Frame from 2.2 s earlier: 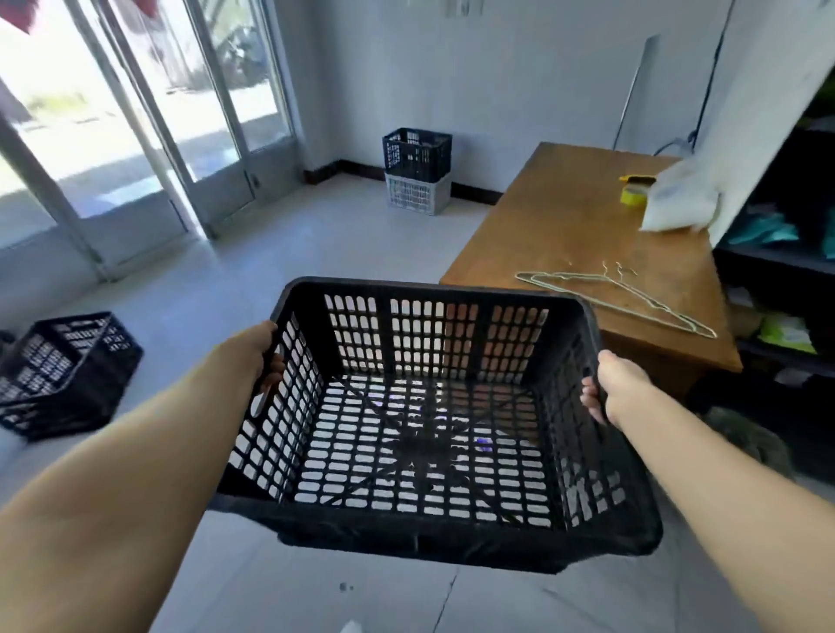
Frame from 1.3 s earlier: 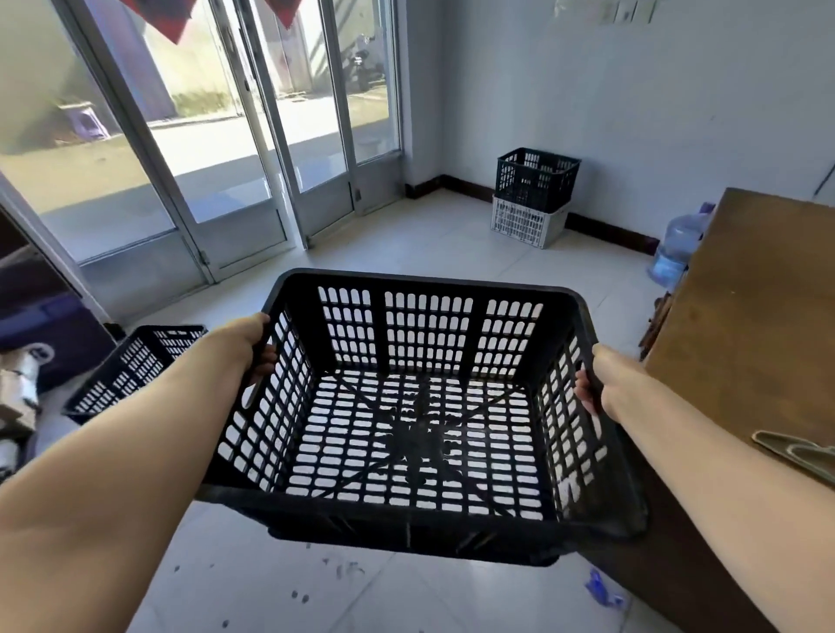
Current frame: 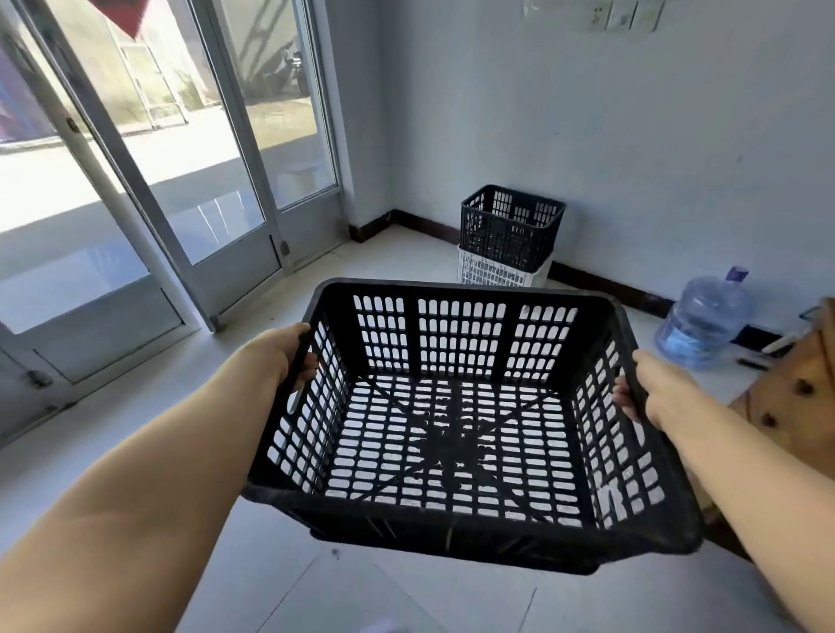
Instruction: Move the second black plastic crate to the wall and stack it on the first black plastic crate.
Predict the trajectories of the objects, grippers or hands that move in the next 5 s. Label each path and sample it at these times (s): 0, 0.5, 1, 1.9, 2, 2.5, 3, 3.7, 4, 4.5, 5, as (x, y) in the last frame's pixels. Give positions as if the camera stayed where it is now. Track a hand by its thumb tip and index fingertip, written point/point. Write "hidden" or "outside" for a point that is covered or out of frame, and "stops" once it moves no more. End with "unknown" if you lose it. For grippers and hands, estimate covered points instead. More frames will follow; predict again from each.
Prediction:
black plastic crate: (459, 424) (468, 306) (498, 236) (510, 194) (512, 192) (519, 191) (520, 195) (521, 179) stops
left hand: (311, 326)/(315, 355) (378, 209)/(380, 223) (431, 152)/(432, 162) (462, 125)/(463, 129) (467, 125)/(467, 129) (476, 135)/(479, 137) (479, 143)/(482, 143) (503, 158)/(504, 162) (495, 159)/(499, 162) (484, 155)/(489, 158) (492, 158)/(496, 162)
right hand: (633, 354)/(617, 376) (593, 243)/(580, 256) (598, 178)/(590, 184) (579, 148)/(571, 152) (579, 148)/(572, 152) (577, 147)/(575, 156) (577, 155)/(578, 164) (538, 159)/(547, 174) (536, 165)/(545, 173) (527, 165)/(531, 172) (540, 170)/(541, 170)

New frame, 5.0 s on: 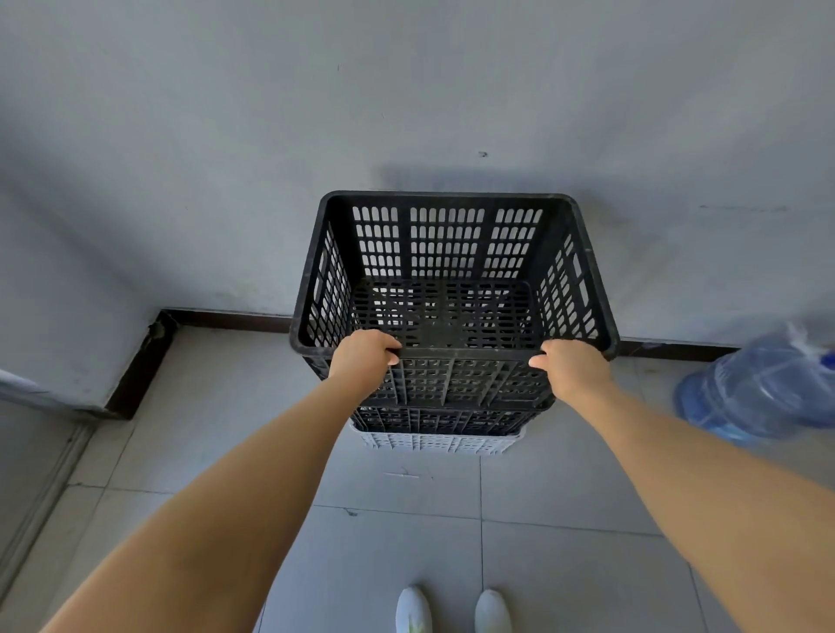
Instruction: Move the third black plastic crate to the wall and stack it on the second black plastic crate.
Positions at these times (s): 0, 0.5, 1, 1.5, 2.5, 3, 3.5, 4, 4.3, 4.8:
black plastic crate: (449, 300) (438, 321) stops
left hand: (389, 352)/(400, 347) (403, 326)/(413, 313) outside unknown
right hand: (544, 358)/(556, 371) (499, 316)/(511, 328) (179, 340)/(247, 266) unknown

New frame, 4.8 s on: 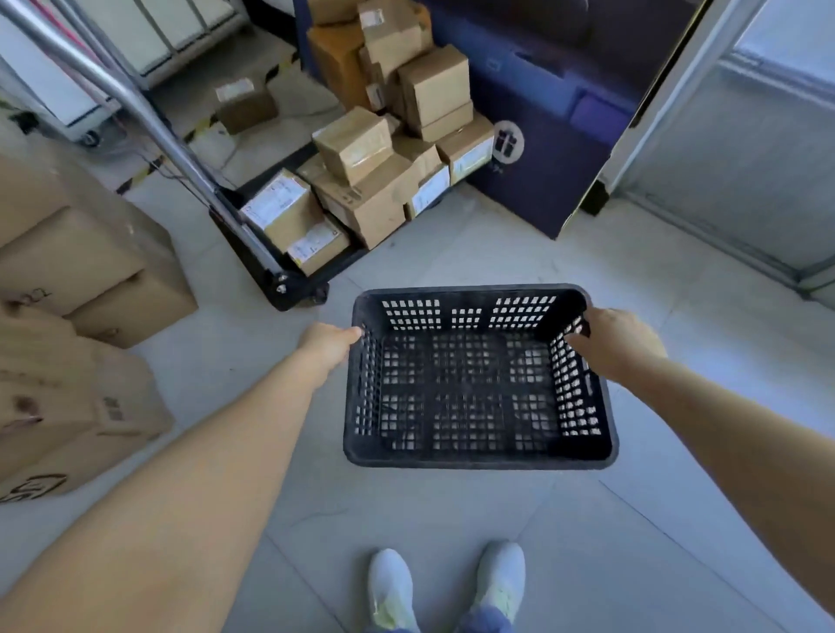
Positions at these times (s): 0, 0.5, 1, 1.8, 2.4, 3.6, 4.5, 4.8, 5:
black plastic crate: (476, 381) (475, 389) (483, 405) (780, 479) hidden hidden hidden hidden hidden
left hand: (361, 329)/(347, 340) (361, 346)/(355, 358) (348, 335)/(361, 363) outside/(576, 103) unknown
right hand: (574, 330)/(591, 335) (583, 351)/(593, 357) (629, 354)/(616, 376) unknown

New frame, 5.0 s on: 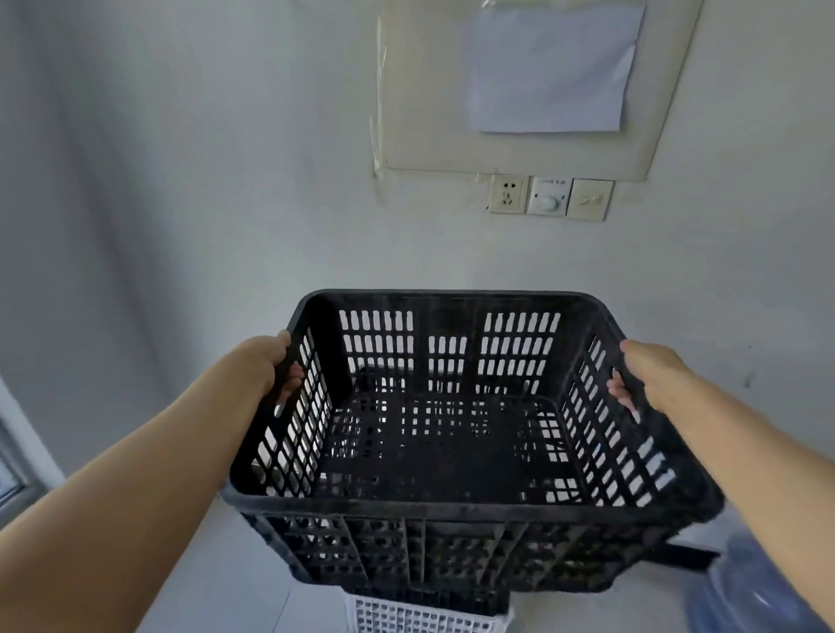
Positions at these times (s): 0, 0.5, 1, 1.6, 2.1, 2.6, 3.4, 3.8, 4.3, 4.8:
black plastic crate: (457, 444) (445, 379) (453, 366) (457, 361) (453, 367) (452, 372) (437, 372) (435, 371) stops
left hand: (290, 333)/(298, 365) (322, 306)/(327, 324) (337, 309)/(342, 325) (436, 349)/(423, 344) (416, 378)/(415, 380) (395, 372)/(398, 376) (398, 365)/(388, 369) (398, 360)/(393, 367) (400, 354)/(390, 365) (398, 356)/(383, 371)
right hand: (623, 351)/(616, 369) (563, 311)/(558, 325) (539, 309)/(541, 322) (510, 319)/(515, 325) (519, 364)/(535, 375) (507, 367)/(521, 372) (493, 369)/(506, 371) (492, 368)/(511, 385) (493, 365)/(515, 387) (493, 370)/(516, 380)

